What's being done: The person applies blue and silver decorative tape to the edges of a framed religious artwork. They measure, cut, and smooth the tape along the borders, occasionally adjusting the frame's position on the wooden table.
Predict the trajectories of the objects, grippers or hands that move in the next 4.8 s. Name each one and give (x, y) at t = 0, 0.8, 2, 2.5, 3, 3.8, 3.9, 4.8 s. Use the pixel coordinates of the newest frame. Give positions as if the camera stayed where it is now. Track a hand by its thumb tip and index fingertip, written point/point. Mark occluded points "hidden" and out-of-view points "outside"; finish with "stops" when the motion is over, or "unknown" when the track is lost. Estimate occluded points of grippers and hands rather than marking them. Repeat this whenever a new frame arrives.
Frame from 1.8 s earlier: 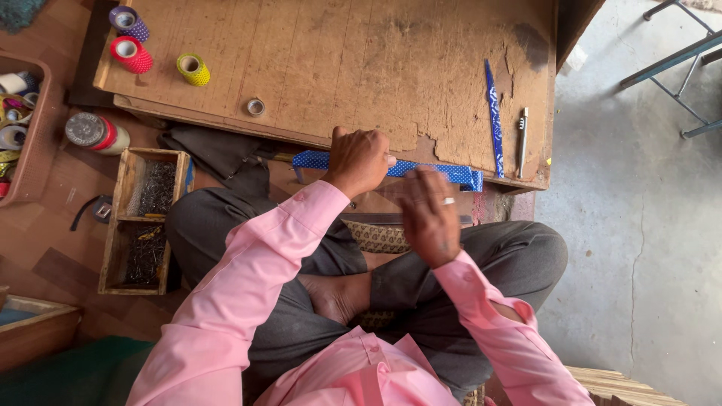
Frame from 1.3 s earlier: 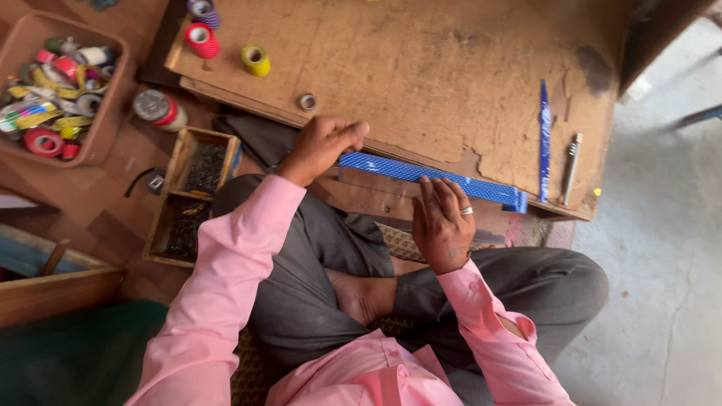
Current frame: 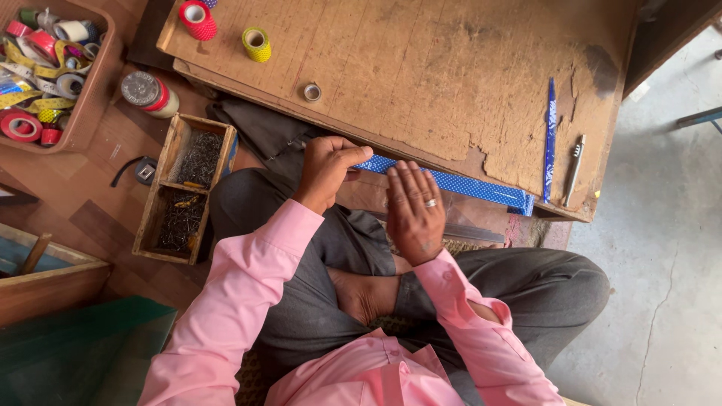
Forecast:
framed religious picture with blue border: (440, 189) (447, 194) (465, 195) (472, 198) (451, 167) (465, 108) (463, 108) (467, 112)
blue polka-dot tape roll: (526, 205) (548, 215) (564, 212) hidden hidden (473, 204) (474, 204) hidden
left hand: (368, 148)/(365, 156) (417, 199)/(437, 174) (535, 206)/(528, 211) (407, 184)/(403, 172) (379, 161)/(350, 141) (403, 141)/(402, 150) (424, 170)/(412, 173) (406, 186)/(393, 178)
right hand: (392, 187)/(392, 166) (432, 203)/(456, 161) (566, 207)/(574, 199) (557, 203)/(575, 192) (513, 193)/(518, 182) (503, 167)/(486, 169) (511, 165)/(490, 167) (498, 177)/(486, 179)

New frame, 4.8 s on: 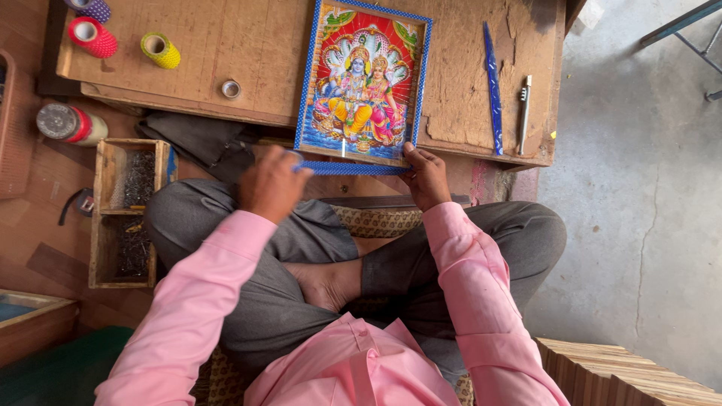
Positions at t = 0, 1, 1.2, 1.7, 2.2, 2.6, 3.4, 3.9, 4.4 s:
framed religious picture with blue border: (363, 85) (352, 84) (352, 83) (352, 82) (350, 76) (350, 81) (353, 78) (339, 77) (344, 70)
long blue-wrapped cutting blade: (493, 88) (493, 88) (493, 88) (493, 88) (493, 88) (493, 88) (493, 88) (493, 88) (482, 71)
left hand: (309, 174)/(295, 169) (290, 153)/(282, 143) (288, 149)/(281, 141) (290, 145)/(285, 141) (289, 139)/(284, 137) (288, 141)/(284, 140) (301, 147)/(301, 147) (287, 146)/(291, 149) (291, 142)/(294, 147)
right hand: (409, 145)/(400, 149) (396, 166)/(401, 161) (397, 163)/(401, 158) (399, 157)/(404, 154) (397, 150)/(402, 141) (396, 152)/(401, 142) (397, 137)/(415, 136) (294, 160)/(301, 165) (474, 89)/(487, 87)

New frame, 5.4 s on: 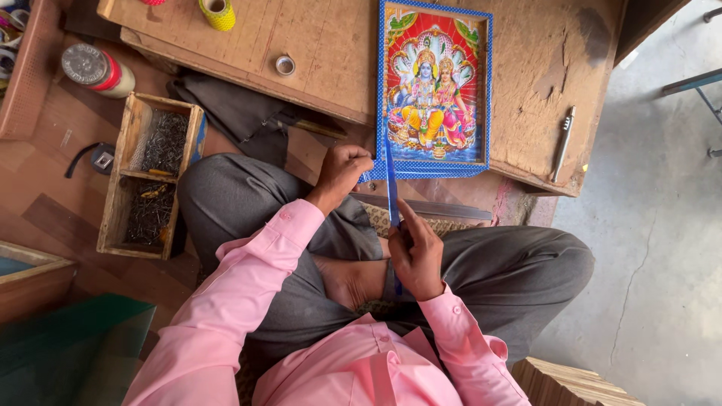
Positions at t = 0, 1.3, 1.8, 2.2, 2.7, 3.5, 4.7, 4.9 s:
framed religious picture with blue border: (434, 88) (433, 87) (436, 92) (445, 98) (531, 128) (490, 149) (462, 195) (459, 201)
blue polka-dot tape roll: (363, 177) hidden (328, 93) stops
long blue-wrapped cutting blade: (393, 203) (531, 119) (551, 146) stops
left hand: (371, 160)/(373, 165) (329, 85)/(327, 26) (370, 137)/(367, 144) (392, 147)/(390, 153) (471, 186)/(465, 173) (398, 170)/(335, 136) (393, 179)/(393, 164) (401, 183)/(400, 175)
right hand: (395, 231)/(399, 199) (522, 144)/(537, 132) (375, 161)/(393, 142) (391, 202)/(423, 188) (557, 190)/(551, 180) (600, 206)/(601, 174) (526, 206)/(526, 196) (532, 203)/(527, 208)

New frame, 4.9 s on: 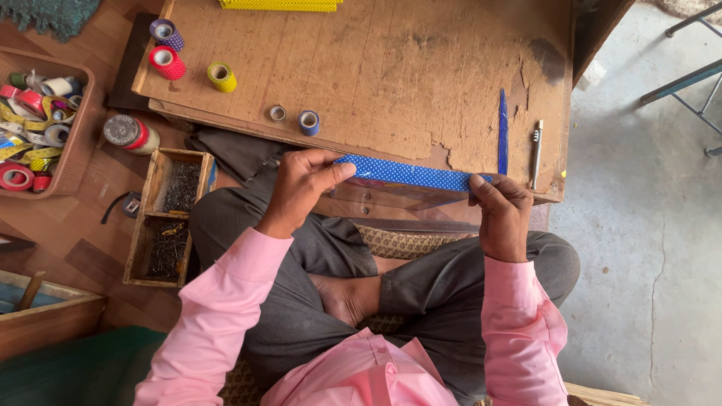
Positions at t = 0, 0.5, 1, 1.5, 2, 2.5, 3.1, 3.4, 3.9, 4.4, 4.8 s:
framed religious picture with blue border: (406, 180) (408, 179) (406, 184) (397, 182) (389, 172) (400, 185) (404, 175) (403, 182) (410, 186) (427, 183) (360, 175)
left hand: (351, 166)/(354, 163) (352, 155)/(351, 162) (348, 159)/(348, 168) (344, 160)/(343, 174) (343, 150)/(345, 161) (345, 162)/(343, 173) (353, 156)/(351, 163) (352, 163)/(349, 168) (391, 184)/(387, 169) (388, 180)/(388, 174) (364, 165)/(368, 157)
right hand: (476, 180)/(473, 184) (478, 180)/(478, 185) (478, 182)/(474, 189) (371, 183)/(387, 169) (384, 156)/(399, 166) (355, 193)/(352, 171) (421, 187)/(421, 173) (418, 189)/(425, 172) (425, 198)/(428, 179) (457, 198)/(457, 183) (373, 189)/(372, 177)

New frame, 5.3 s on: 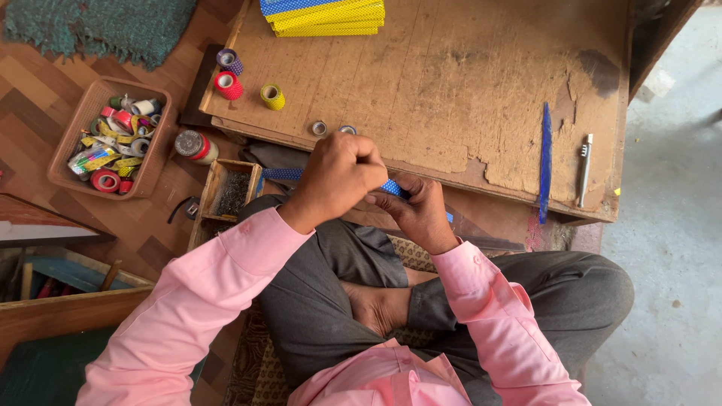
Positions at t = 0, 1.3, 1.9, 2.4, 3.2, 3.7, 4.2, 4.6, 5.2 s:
framed religious picture with blue border: (367, 189) (363, 170) (402, 185) (464, 143) (447, 107) (452, 104) (440, 111) (441, 119) (416, 126)
blue polka-dot tape roll: (347, 131) (347, 131) (347, 131) (347, 131) (351, 120) (296, 98) (288, 103) stops
small silver tape roll: (319, 129) (319, 129) (319, 129) (319, 129) (319, 129) (319, 129) (322, 116) (354, 139) (402, 192)
left hand: (378, 171)/(373, 175) (315, 169)/(309, 153) (329, 173)/(319, 157) (401, 202)/(399, 187) (349, 125)/(348, 114) (292, 108)/(294, 90) (313, 122)/(312, 110) (346, 136)/(343, 130) (388, 199)/(388, 190)
right hand: (369, 201)/(374, 193) (419, 132)/(399, 133) (460, 151)/(459, 146) (574, 160)/(556, 142) (481, 142)/(501, 126) (420, 157)/(422, 125) (404, 164)/(398, 143) (418, 167)/(406, 141) (416, 186)/(407, 171)

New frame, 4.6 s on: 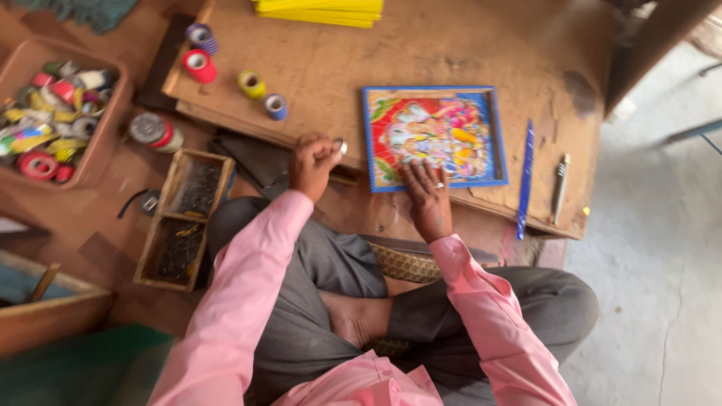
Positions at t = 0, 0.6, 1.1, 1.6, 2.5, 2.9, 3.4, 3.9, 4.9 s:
framed religious picture with blue border: (434, 138) (406, 140) stops
small silver tape roll: (340, 148) (389, 208) (391, 220) (382, 219) (338, 203) (338, 201) (340, 202) (344, 201) (346, 199)
left hand: (338, 153)/(336, 147) (382, 227)/(383, 219) (385, 237)/(385, 230) (387, 231)/(382, 229) (367, 187)/(358, 186) (369, 182)/(364, 182) (370, 183)/(363, 183) (367, 184)/(361, 184) (364, 189)/(352, 177)
right hand: (412, 191)/(403, 165) (415, 219)/(405, 200) (412, 222)/(407, 218) (398, 220)/(396, 220) (485, 162)/(486, 164) (487, 159)/(488, 162) stops

